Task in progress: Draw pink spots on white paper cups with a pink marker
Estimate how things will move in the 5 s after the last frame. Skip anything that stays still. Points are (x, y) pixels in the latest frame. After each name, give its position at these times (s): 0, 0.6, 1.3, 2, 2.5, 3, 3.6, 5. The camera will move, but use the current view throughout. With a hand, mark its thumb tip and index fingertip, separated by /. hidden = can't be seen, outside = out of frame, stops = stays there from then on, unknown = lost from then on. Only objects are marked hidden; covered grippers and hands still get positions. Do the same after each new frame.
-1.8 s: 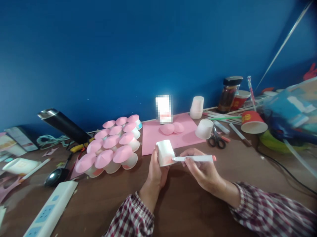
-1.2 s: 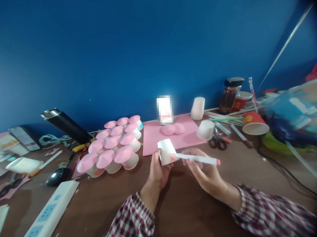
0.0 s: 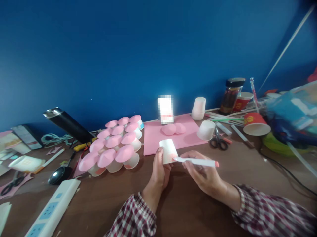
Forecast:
pink marker with white barrel: (196, 161) (196, 162) (197, 161) (198, 158) stops
right hand: (184, 161)/(181, 158) (185, 161)/(182, 160) (186, 161)/(183, 162) (187, 160)/(184, 160) (188, 156)/(186, 156) (188, 156)/(185, 156) (188, 156)/(185, 156) (187, 159)/(184, 159)

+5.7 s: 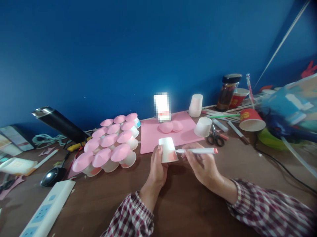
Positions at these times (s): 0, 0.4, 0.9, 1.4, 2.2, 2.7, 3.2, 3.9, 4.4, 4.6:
pink marker with white barrel: (196, 151) (198, 151) (197, 152) (196, 152) (196, 151) (196, 152) (194, 155) (196, 159) (193, 158) (194, 156)
right hand: (186, 151)/(184, 152) (187, 151)/(185, 151) (187, 152)/(185, 152) (186, 152)/(184, 152) (186, 151)/(183, 153) (186, 152)/(183, 155) (184, 155)/(182, 158) (184, 160)/(181, 157) (182, 158)/(179, 157) (183, 157)/(179, 156)

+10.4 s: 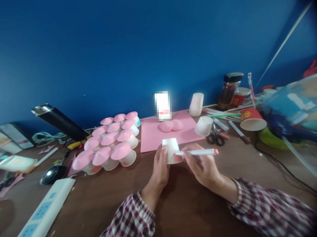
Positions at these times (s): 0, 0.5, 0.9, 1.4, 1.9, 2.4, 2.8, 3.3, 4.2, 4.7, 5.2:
white paper cup with pink patch: hidden hidden (171, 151) (170, 150) (169, 150) (169, 149) (167, 148) (167, 148) (166, 151) (166, 150) (165, 148)
pink marker with white barrel: (197, 152) (197, 152) (198, 151) (197, 152) (198, 149) (197, 152) (199, 159) (196, 155) (195, 144) stops
right hand: (185, 153)/(183, 154) (186, 153)/(184, 153) (186, 152)/(184, 153) (186, 152)/(184, 154) (187, 150)/(186, 152) (186, 152)/(184, 152) (187, 155)/(182, 154) (187, 153)/(183, 147) (186, 153)/(184, 141) unknown

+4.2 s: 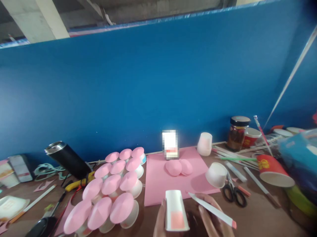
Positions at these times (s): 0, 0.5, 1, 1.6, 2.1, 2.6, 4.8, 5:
white paper cup with pink patch: (176, 211) (176, 209) (176, 208) (179, 211) (181, 212) (181, 215) (182, 215) hidden
pink marker with white barrel: (212, 209) (211, 208) (209, 207) outside outside outside outside (217, 234)
left hand: (168, 200)/(175, 203) (164, 197)/(177, 194) (168, 200)/(179, 201) (169, 201)/(180, 206) (172, 203)/(181, 208) (174, 206)/(180, 213) (174, 208)/(181, 211) unknown

